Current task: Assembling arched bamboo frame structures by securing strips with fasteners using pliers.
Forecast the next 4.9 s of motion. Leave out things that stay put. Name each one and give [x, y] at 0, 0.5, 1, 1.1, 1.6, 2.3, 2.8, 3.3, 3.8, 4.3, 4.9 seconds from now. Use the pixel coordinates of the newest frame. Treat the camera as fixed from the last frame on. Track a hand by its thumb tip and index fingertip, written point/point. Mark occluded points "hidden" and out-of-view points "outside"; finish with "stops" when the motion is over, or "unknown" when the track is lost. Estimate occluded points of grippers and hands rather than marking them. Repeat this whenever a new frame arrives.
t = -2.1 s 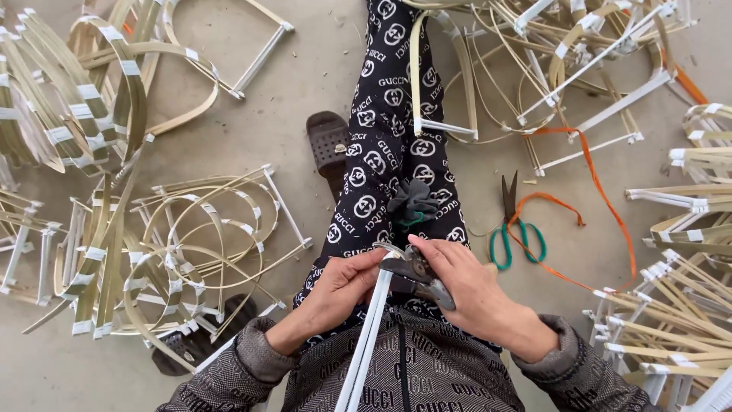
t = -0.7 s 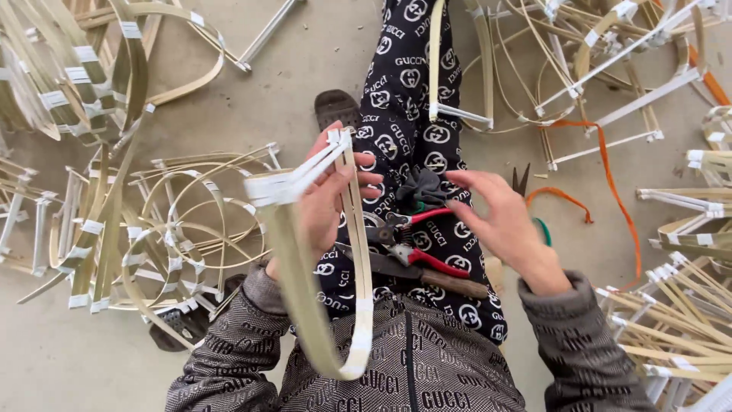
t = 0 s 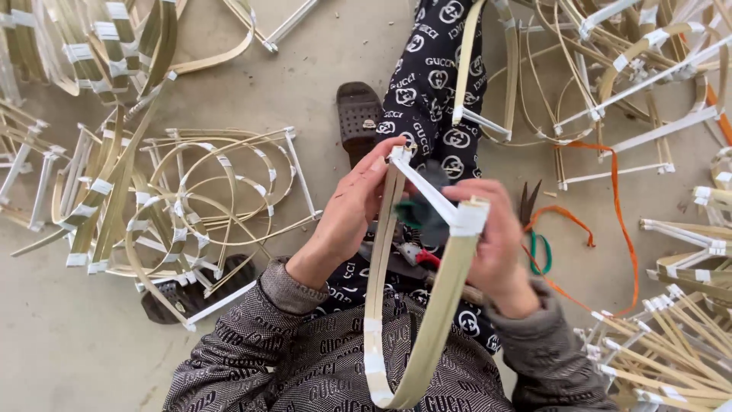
dark grey and green cloth: [426, 213] [371, 324] [471, 187] [459, 183] [445, 176] [450, 175] [437, 176] [447, 172] [452, 147] [549, 120] [535, 137]
arched bamboo frame with white crossbar: [421, 269] [427, 280] [408, 141] [463, 168] [539, 227] [556, 267] [506, 169] [532, 167] [497, 156] [487, 162] [453, 128]
left hand: [379, 161]/[402, 136] [362, 172]/[373, 138] [306, 226]/[245, 194] [359, 270]/[313, 258] [417, 286]/[428, 260] [461, 341]/[455, 308] [412, 267]/[425, 264] [421, 251]/[428, 267] [400, 237]/[411, 256] [400, 236]/[409, 259] [331, 144]/[354, 136]
right hand: [451, 221]/[455, 190] [376, 327]/[361, 310] [486, 187]/[467, 171] [442, 193]/[439, 177] [418, 186]/[440, 168] [427, 179]/[429, 187] [425, 175]/[424, 185] [438, 164]/[438, 165] [456, 146]/[455, 142] [477, 148]/[476, 146] [525, 130]/[520, 133]

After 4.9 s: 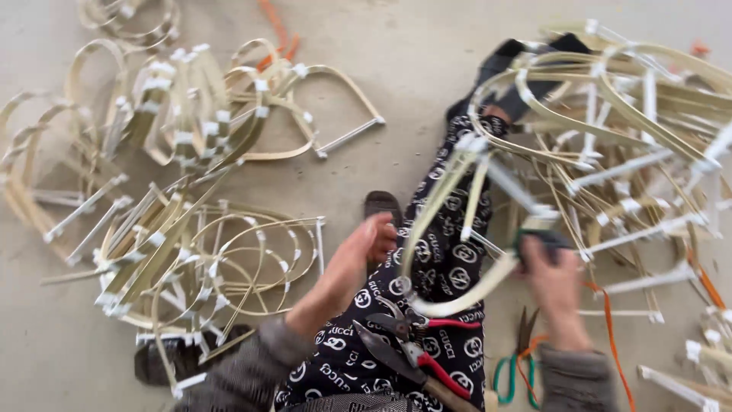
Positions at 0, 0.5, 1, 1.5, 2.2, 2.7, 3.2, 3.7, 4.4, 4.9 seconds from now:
red-handled pruning shears: [421, 339] [421, 339] [421, 339] [421, 339] [437, 333] [416, 330] [451, 319] [445, 340] [500, 281] [461, 277]
dark grey and green cloth: [542, 245] [557, 256] [456, 259] stops
arched bamboo frame with white crossbar: [471, 229] [671, 132] hidden hidden hidden hidden hidden hidden hidden hidden
arched bamboo frame with white crossbar: [332, 109] [345, 108] [366, 130] [516, 249] [418, 256] [376, 331] [417, 364] [423, 375] [431, 279] [420, 363]
left hand: [373, 228]/[391, 224] [331, 168]/[337, 146] [338, 153]/[343, 138] [436, 234]/[459, 217] [391, 180]/[397, 157] [404, 268]/[421, 263] [410, 306]/[426, 295] [415, 326]/[432, 324] [347, 233]/[354, 198] [439, 298]/[449, 280]
right hand: [534, 238]/[530, 240] [550, 251]/[545, 239] [485, 276]/[499, 241] [502, 264]/[497, 243] [448, 356]/[452, 302] [434, 353]/[420, 294] [452, 345]/[462, 293] [454, 354]/[457, 302] [471, 298]/[466, 278] [432, 302]/[435, 279]

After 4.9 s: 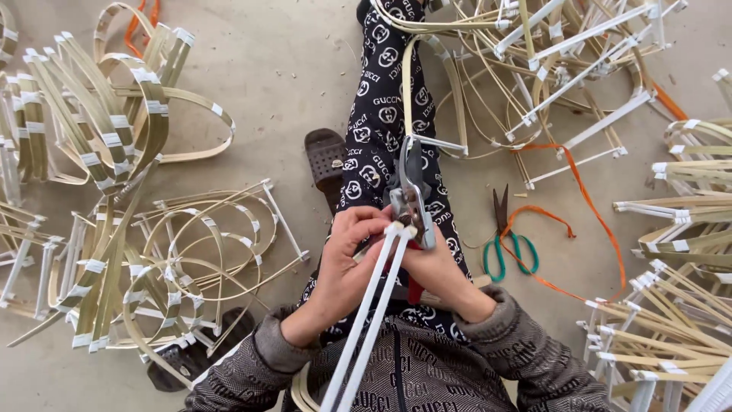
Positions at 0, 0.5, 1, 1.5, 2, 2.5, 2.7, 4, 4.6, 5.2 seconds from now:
red-handled pruning shears: [413, 208] [443, 234] [419, 218] [395, 244] [395, 244] [395, 244] [395, 244] [450, 231] [413, 267] [442, 194]
arched bamboo frame with white crossbar: [357, 320] [370, 326] [297, 263] [381, 188] [406, 168] hidden hidden hidden hidden hidden
arched bamboo frame with white crossbar: [238, 231] [238, 231] [238, 231] [238, 231] [238, 231] [234, 239] [248, 232] [361, 319] [360, 330] [370, 246]
left hand: [385, 239]/[392, 218] [377, 248]/[394, 232] [305, 187]/[322, 176] [291, 182]/[281, 137] [346, 241]/[354, 208] [253, 198]/[256, 192] [227, 185]/[233, 177] [358, 246]/[370, 221] [364, 267]/[384, 245] [316, 281]/[317, 213]
right hand: [387, 242]/[386, 218] [459, 232]/[464, 203] [411, 254]/[421, 198] [443, 215]/[437, 191] [451, 184]/[442, 174] [452, 176]/[440, 160] [416, 261]/[403, 223] [439, 245]/[440, 200] [415, 286]/[410, 222] [413, 221]/[411, 196]

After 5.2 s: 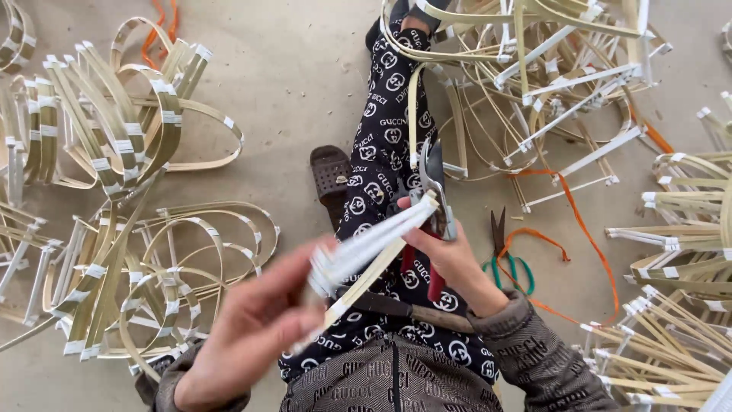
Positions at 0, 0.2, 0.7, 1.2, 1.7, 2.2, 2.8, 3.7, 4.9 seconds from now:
red-handled pruning shears: [432, 208] [417, 221] [497, 235] [411, 269] [407, 263] [387, 262] [401, 261] stops
arched bamboo frame with white crossbar: [364, 261] [362, 317] [357, 338] [359, 334] [360, 337] [257, 244] [440, 180] hidden hidden
arched bamboo frame with white crossbar: [194, 263] [194, 263] [194, 263] [194, 263] [194, 263] [194, 263] [194, 263] [200, 254] [374, 270]
left hand: [310, 297]/[311, 229] [359, 272]/[370, 225] [369, 254]/[384, 237] [370, 269]/[386, 251] [369, 263]/[386, 253] [276, 168]/[281, 157] [377, 308]/[392, 283] [232, 236]/[221, 214] [356, 229]/[365, 199]
right hand: [405, 235]/[403, 210] [387, 248]/[384, 221] [452, 238]/[478, 195] [422, 297]/[414, 228] [414, 274]/[405, 246] [392, 297]/[386, 229] [459, 207]/[452, 185] [532, 140]/[522, 120] [395, 226]/[393, 219]

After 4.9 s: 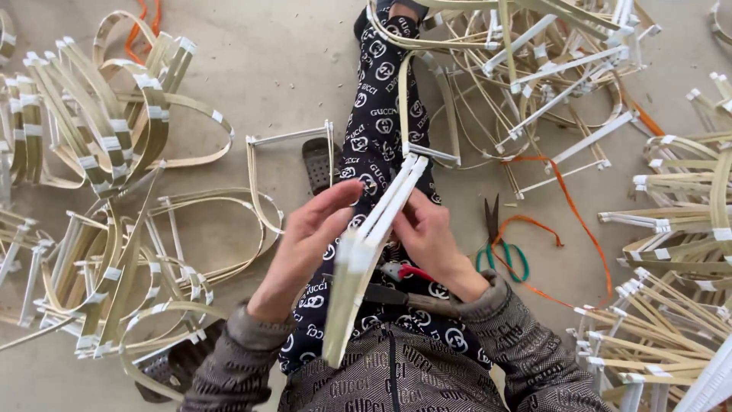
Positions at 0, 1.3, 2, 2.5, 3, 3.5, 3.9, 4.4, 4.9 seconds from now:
red-handled pruning shears: [400, 263] [402, 231] [427, 218] [403, 247] [440, 200] [410, 159] [415, 204] [513, 194] [402, 242]
arched bamboo frame with white crossbar: [368, 252] hidden [335, 318] [344, 323] [297, 242] [344, 230] [235, 315] [331, 307] [340, 307]
right hand: [389, 210]/[387, 204] [413, 251]/[411, 223] [430, 241]/[421, 198] [414, 260]/[400, 217] [419, 232]/[405, 204] [384, 209]/[379, 192] [385, 232]/[381, 212] [460, 200]/[472, 165] [418, 255]/[400, 203]

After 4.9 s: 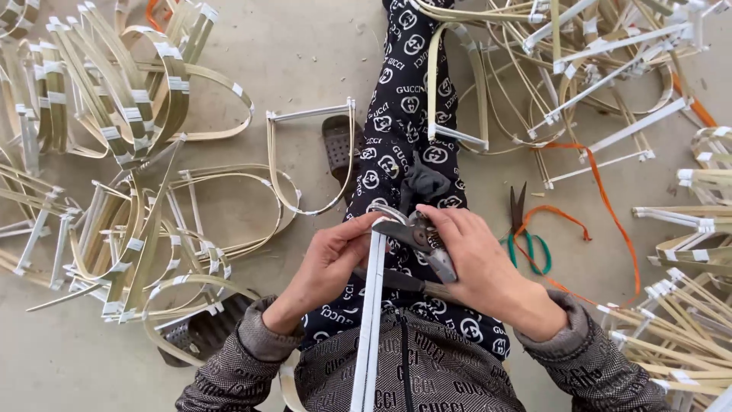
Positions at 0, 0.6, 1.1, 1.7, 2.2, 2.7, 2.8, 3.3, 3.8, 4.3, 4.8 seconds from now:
red-handled pruning shears: [422, 240] [411, 241] [415, 243] [413, 250] [413, 250] [413, 250] [413, 250] [411, 244] [457, 203] [433, 271] [428, 273]
arched bamboo frame with white crossbar: [361, 320] [347, 325] [278, 258] [433, 155] [436, 148] hidden hidden hidden hidden hidden hidden
arched bamboo frame with white crossbar: [311, 157] [311, 157] [311, 157] [311, 157] [311, 157] [318, 174] [319, 171] [286, 203] [366, 331] [383, 339] [385, 345]
left hand: [369, 241]/[386, 214] [365, 245]/[381, 228] [294, 186]/[298, 162] [360, 240]/[376, 198] [332, 219]/[338, 178] [278, 182]/[272, 170] [275, 172]/[276, 163] [306, 182]/[297, 169] [394, 279]/[409, 262] [387, 266]/[403, 250] [389, 270]/[405, 257]
right hand: [439, 258]/[425, 204] [423, 248]/[413, 224] [406, 270]/[413, 207] [468, 199]/[458, 180] [467, 195]/[456, 178] [473, 170]/[459, 152] [437, 218]/[425, 198] [435, 264]/[419, 223] [434, 232]/[431, 212] [454, 291]/[441, 234] [441, 288]/[432, 245]

